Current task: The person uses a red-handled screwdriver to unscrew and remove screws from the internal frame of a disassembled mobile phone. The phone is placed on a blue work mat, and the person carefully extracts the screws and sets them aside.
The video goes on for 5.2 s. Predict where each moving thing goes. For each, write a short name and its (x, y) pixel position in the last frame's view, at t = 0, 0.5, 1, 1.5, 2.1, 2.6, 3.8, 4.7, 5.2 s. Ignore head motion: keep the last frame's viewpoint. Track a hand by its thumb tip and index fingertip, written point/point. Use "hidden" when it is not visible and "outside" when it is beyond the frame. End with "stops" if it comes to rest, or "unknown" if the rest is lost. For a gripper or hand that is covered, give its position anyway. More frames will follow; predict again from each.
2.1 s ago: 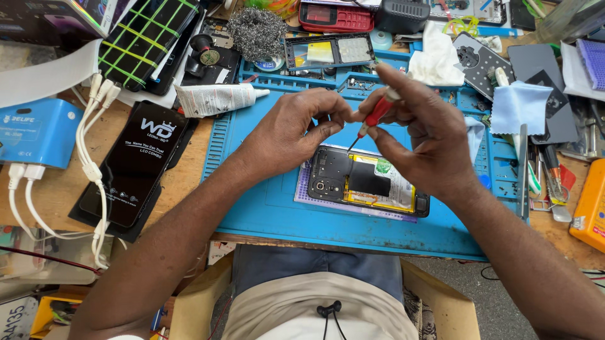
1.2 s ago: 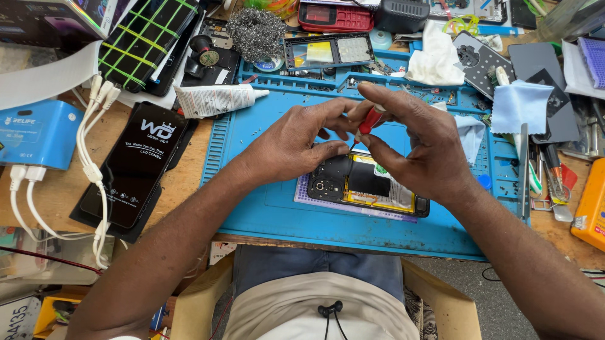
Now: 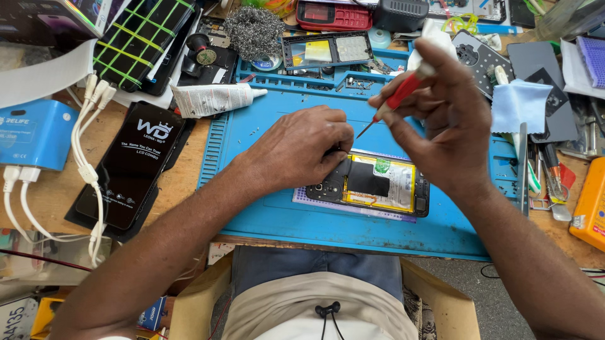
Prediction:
red-handled screwdriver: (400, 93) (455, 62) (408, 99) (455, 149) (483, 135) (511, 109) (366, 122) (394, 108) (449, 82)
left hand: (339, 155)/(338, 151) (343, 157)/(344, 153) (340, 167)/(340, 150) (333, 169)/(335, 152) (335, 170)/(336, 153) (338, 166)/(341, 148) (337, 161)/(346, 140) (335, 153)/(338, 144) (338, 155)/(341, 153)
right hand: (384, 114)/(421, 52) (430, 88)/(502, 24) (389, 121)/(426, 51) (446, 165)/(460, 99) (459, 162)/(496, 111) (467, 128)/(532, 70) (360, 143)/(362, 85) (385, 126)/(424, 59) (430, 101)/(503, 34)

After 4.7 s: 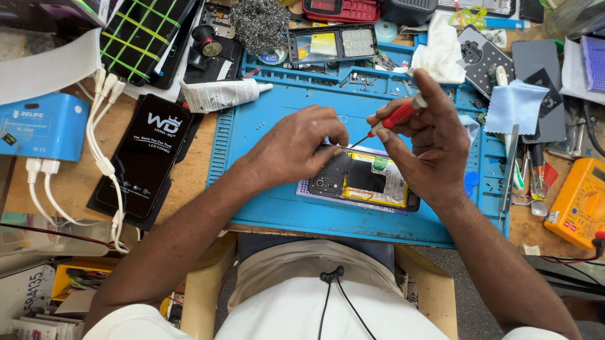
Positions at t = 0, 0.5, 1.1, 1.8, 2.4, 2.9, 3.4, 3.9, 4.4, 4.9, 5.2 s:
red-handled screwdriver: (392, 118) (444, 96) (445, 98) (385, 127) (375, 134) (386, 128) (461, 96) (435, 91) (390, 120) (370, 123) (354, 124)
left hand: (336, 152)/(340, 144) (338, 153)/(341, 152) (342, 153)/(344, 145) (334, 182)/(336, 144) (337, 173)/(341, 145) (340, 163)/(343, 148) (340, 154)/(342, 149) (335, 156)/(340, 152) (334, 160)/(338, 152) (315, 204)/(321, 135) (318, 202)/(323, 135)
right hand: (383, 131)/(422, 77) (425, 110)/(495, 59) (426, 110)/(499, 57) (372, 141)/(398, 92) (365, 151)/(384, 105) (372, 146)/(397, 94) (434, 107)/(511, 66) (419, 108)/(470, 59) (391, 133)/(383, 97) (363, 140)/(394, 92) (347, 138)/(364, 96)

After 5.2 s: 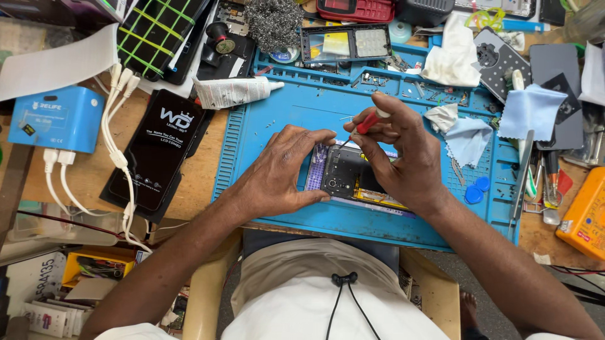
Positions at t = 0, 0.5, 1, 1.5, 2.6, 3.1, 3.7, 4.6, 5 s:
red-handled screwdriver: (365, 125) (355, 128) (353, 123) (357, 122) (359, 124) (363, 121) (357, 127) (341, 129) (343, 130)
left hand: (325, 202)/(332, 135) (325, 201)/(332, 134) (348, 141)/(361, 87) (356, 142)/(359, 92) (357, 145)/(365, 97) (324, 134)/(333, 126) (325, 201)/(339, 124) stops
right hand: (357, 139)/(376, 97) (341, 143)/(354, 104) (346, 148)/(348, 99) (347, 137)/(354, 93) (355, 140)/(359, 93) (357, 135)/(369, 80) (352, 143)/(360, 95) (344, 147)/(332, 105) (333, 146)/(331, 109)

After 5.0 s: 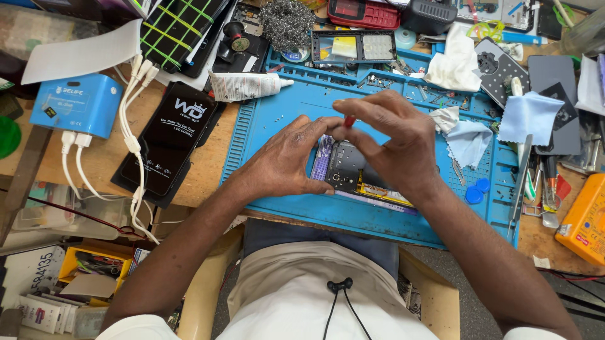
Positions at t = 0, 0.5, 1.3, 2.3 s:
left hand: (330, 196)/(340, 122) (331, 182)/(339, 113) (355, 138)/(365, 84) (346, 138)/(357, 90)
right hand: (338, 139)/(338, 100) (345, 127)/(341, 88) (344, 127)/(339, 88) (345, 137)/(347, 93)

